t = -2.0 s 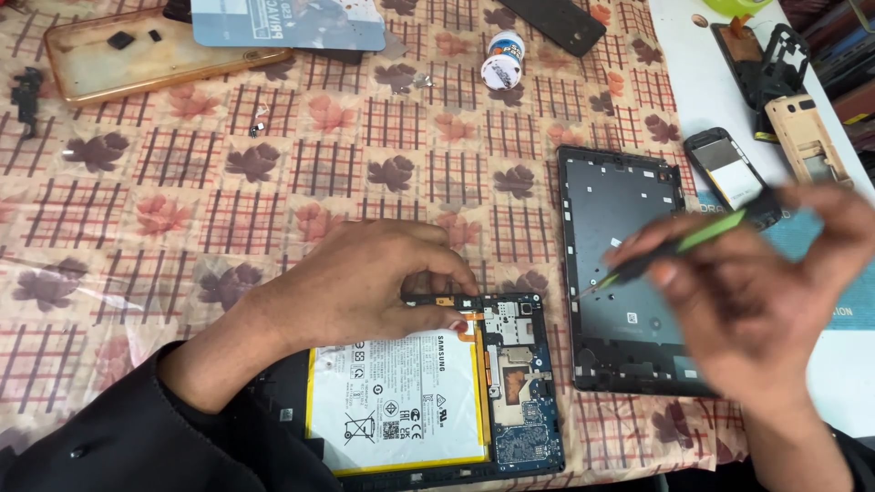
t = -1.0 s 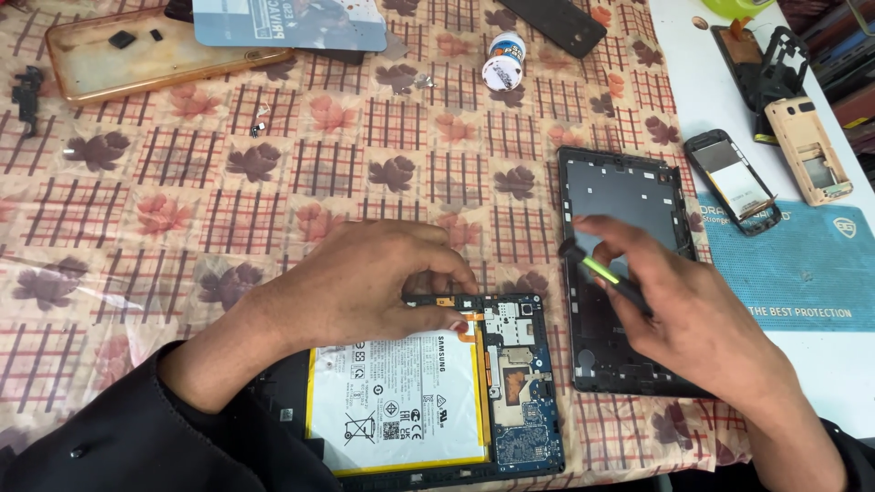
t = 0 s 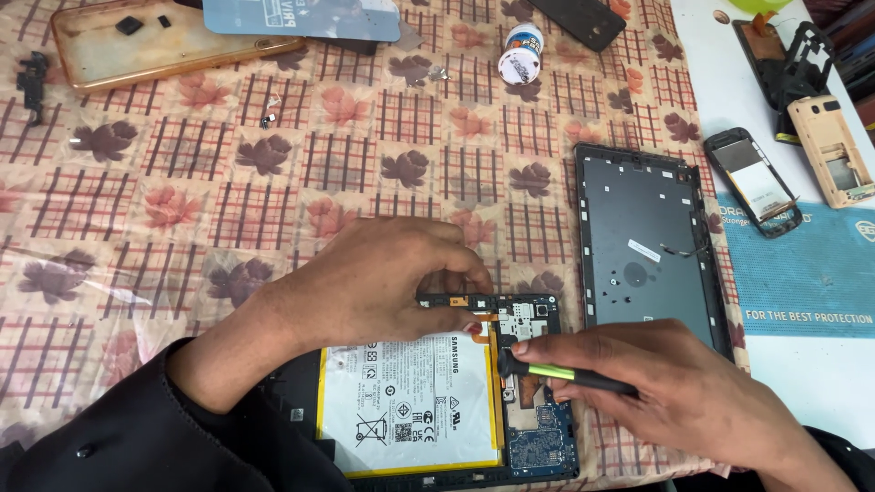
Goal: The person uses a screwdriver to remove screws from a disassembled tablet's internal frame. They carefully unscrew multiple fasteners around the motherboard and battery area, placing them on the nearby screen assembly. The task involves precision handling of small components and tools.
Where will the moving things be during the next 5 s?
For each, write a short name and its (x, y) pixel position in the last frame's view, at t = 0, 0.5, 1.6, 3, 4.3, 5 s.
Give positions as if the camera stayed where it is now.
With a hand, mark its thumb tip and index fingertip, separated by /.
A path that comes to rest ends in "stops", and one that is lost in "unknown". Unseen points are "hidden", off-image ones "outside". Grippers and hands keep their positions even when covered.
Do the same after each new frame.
green and black precision screwdriver: (580, 376) (570, 351) (616, 362) (605, 379) (618, 372) (612, 407)
right hand: (565, 407)/(526, 353) (562, 385)/(520, 335) (596, 395)/(678, 300) (583, 405)/(619, 360) (616, 428)/(689, 347) (652, 432)/(671, 404)

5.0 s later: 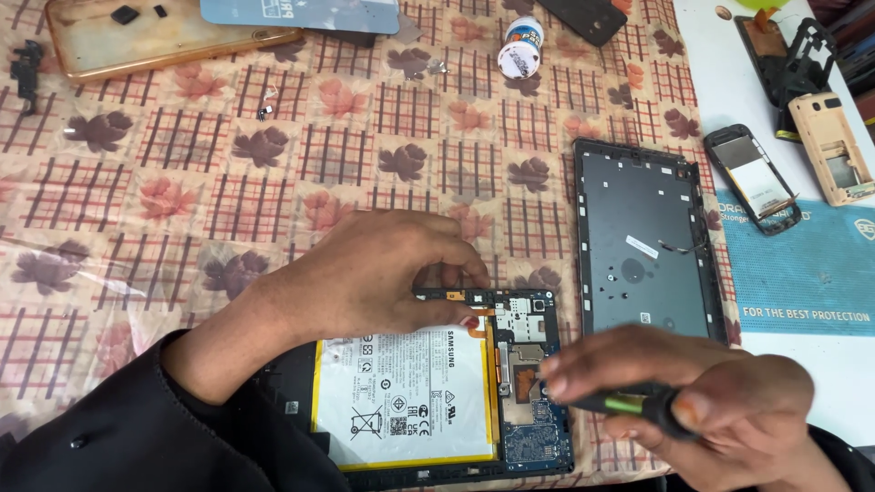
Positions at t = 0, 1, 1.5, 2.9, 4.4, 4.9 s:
green and black precision screwdriver: (608, 402) (622, 397) (616, 402) (625, 407) (692, 261) (663, 289)
opened tablet with exposed battery and motherboard: (409, 384) (409, 384) (409, 384) (409, 384) (399, 326) (397, 328)
left hand: (470, 326)/(476, 290) (470, 328)/(475, 289) (466, 329)/(479, 289) (475, 478)/(543, 280) (490, 433)/(533, 241) (486, 436)/(534, 248)
right hand: (647, 426)/(667, 398) (630, 441)/(674, 387) (595, 451)/(652, 408) (603, 457)/(619, 391) (683, 280)/(667, 214) (633, 304)/(651, 293)

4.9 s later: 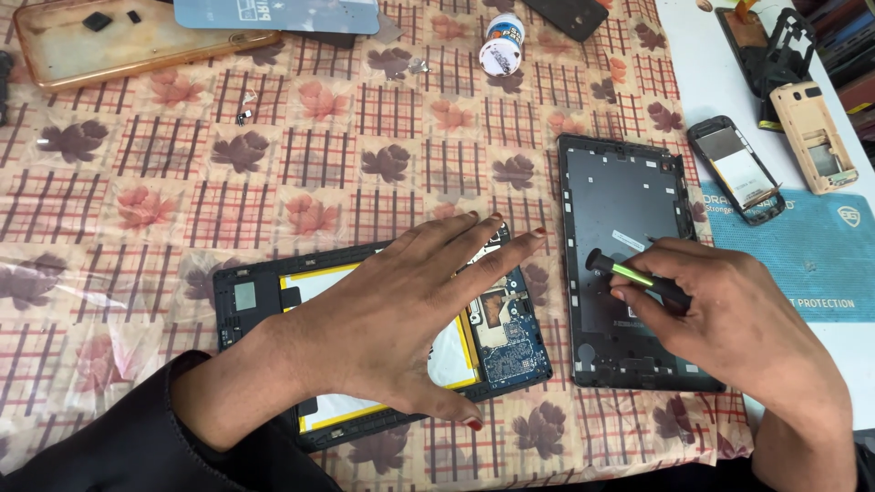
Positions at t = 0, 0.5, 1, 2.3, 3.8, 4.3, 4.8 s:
green and black precision screwdriver: (649, 283) (558, 386) (574, 376) (630, 336) (622, 338) (615, 349) (611, 371)
right hand: (621, 299)/(638, 288) (561, 401)/(544, 377) (565, 394)/(558, 369) (627, 359)/(707, 287) (618, 365)/(697, 294) (609, 380)/(682, 312) (609, 420)/(681, 369)

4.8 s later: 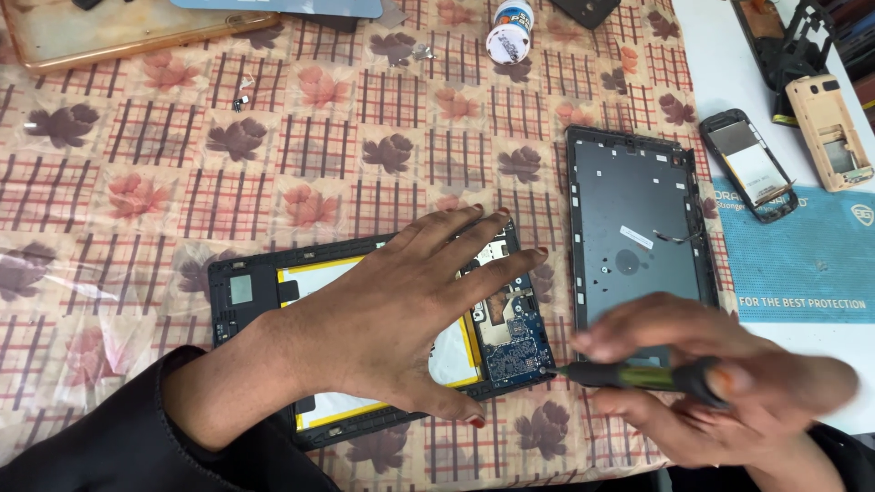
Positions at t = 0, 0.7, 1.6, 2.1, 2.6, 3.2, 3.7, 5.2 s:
green and black precision screwdriver: (623, 376) (627, 391) (620, 397) (703, 243) (635, 269) (619, 265) (535, 339) (608, 359)
left hand: (470, 427)/(528, 253) (467, 433)/(525, 253) (468, 430)/(523, 255) (474, 436)/(532, 255) (470, 445)/(530, 259) (471, 449)/(533, 259) (467, 450)/(531, 242) (467, 434)/(530, 244)
right hand: (618, 425)/(702, 378) (661, 432)/(667, 387) (632, 447)/(605, 364) (681, 268)/(746, 206) (630, 289)/(630, 261) (619, 285)/(629, 258) (534, 361)/(526, 323) (719, 360)/(588, 358)

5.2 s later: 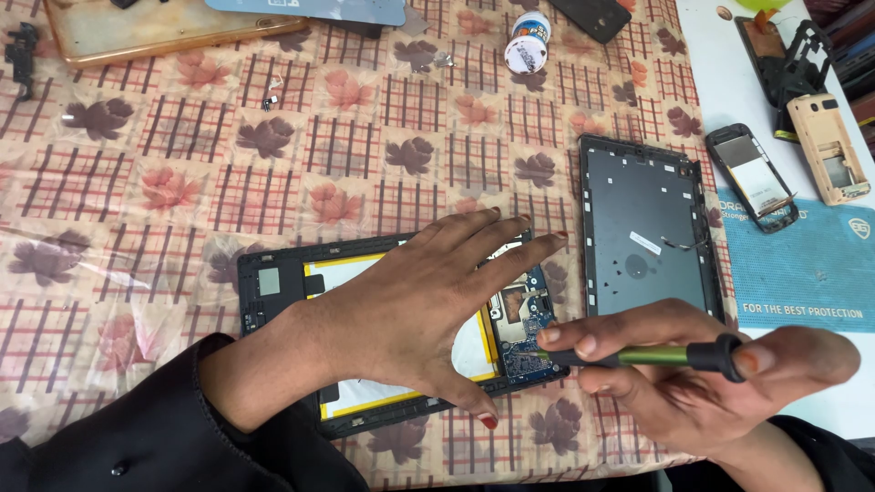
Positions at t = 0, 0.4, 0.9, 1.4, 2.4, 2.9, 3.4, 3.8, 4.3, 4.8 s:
green and black precision screwdriver: (622, 355) (609, 359) (606, 359) (607, 352) (598, 367) (599, 371) (597, 382) (597, 397) (777, 184) (701, 201)
opened tablet with exposed battery and motherboard: (403, 324) (403, 324) (403, 324) (403, 324) (403, 324) (399, 326) (397, 330) (402, 358) (405, 356) (405, 365)
left hand: (482, 426)/(548, 243) (479, 426)/(547, 244) (480, 427)/(548, 245) (481, 427)/(550, 247) (482, 428)/(547, 247) (474, 423)/(530, 203) (477, 423)/(527, 184) (478, 475)/(582, 250) (514, 403)/(568, 271) (511, 388)/(574, 250)
right hand: (731, 357)/(601, 354) (724, 367)/(594, 354) (732, 352)/(585, 349) (691, 342)/(574, 346) (616, 402)/(587, 345) (625, 363)/(572, 341) (664, 418)/(577, 381) (621, 418)/(585, 333) (771, 191)/(824, 138) (689, 225)/(776, 134)

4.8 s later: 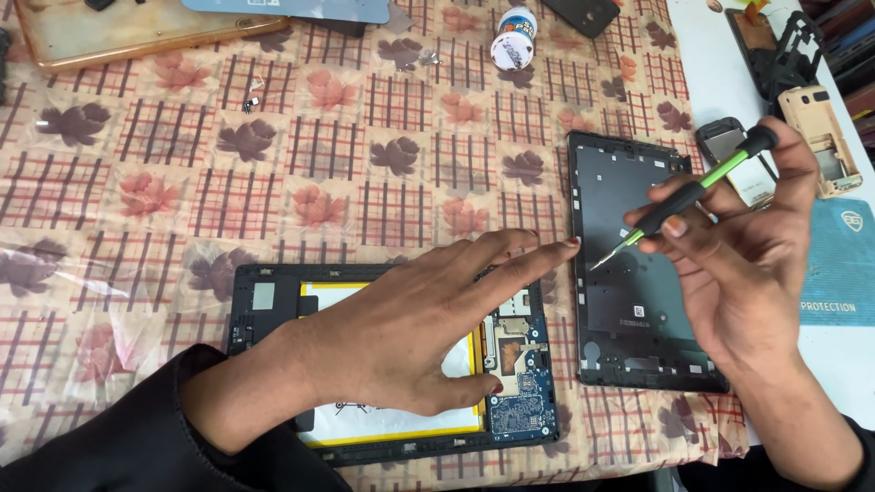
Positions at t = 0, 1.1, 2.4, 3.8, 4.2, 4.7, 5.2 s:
green and black precision screwdriver: (690, 194) (660, 260) (618, 245) (631, 240) (663, 225) (706, 178) (710, 180)
opened tablet with exposed battery and motherboard: (391, 359) (391, 359) (391, 359) (391, 359) (391, 359) (387, 378) (406, 389)
left hand: (502, 388)/(562, 246) (468, 405)/(563, 236) (502, 483)/(558, 242) (520, 449)/(546, 235) (444, 281)/(440, 85) (466, 345)/(498, 256) (491, 358)/(530, 280)
right hand: (678, 218)/(763, 124) (637, 288)/(729, 161) (589, 273)/(683, 169) (616, 258)/(698, 161) (650, 237)/(750, 151) (678, 191)/(793, 136) (685, 206)/(800, 134)

